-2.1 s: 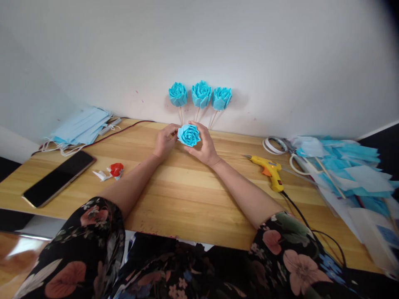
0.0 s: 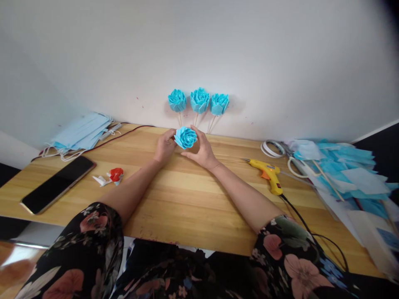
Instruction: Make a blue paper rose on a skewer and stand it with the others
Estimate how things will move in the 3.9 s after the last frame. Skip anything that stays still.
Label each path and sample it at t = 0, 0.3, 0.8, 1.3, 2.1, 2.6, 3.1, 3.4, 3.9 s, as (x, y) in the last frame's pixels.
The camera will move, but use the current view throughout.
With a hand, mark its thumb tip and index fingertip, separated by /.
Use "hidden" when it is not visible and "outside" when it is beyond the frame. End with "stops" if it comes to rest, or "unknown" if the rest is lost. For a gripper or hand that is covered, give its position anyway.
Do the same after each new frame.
blue paper rose on a skewer: (185, 138) (172, 124) (154, 114) (161, 108) (246, 102) (237, 107) (227, 104) (229, 106) (233, 106)
left hand: (180, 139)/(180, 140) (172, 130)/(171, 132) (160, 121)/(159, 123) (169, 117)/(169, 122) (188, 137)/(186, 127) (187, 138)/(187, 129) (188, 138)/(187, 130) (217, 140)/(229, 149) (236, 156)/(244, 166)
right hand: (180, 154)/(188, 128) (190, 143)/(189, 128) (193, 141)/(190, 135) (197, 135)/(194, 131) (226, 122)/(222, 121) (226, 127)/(223, 126) (224, 122)/(220, 124) stops

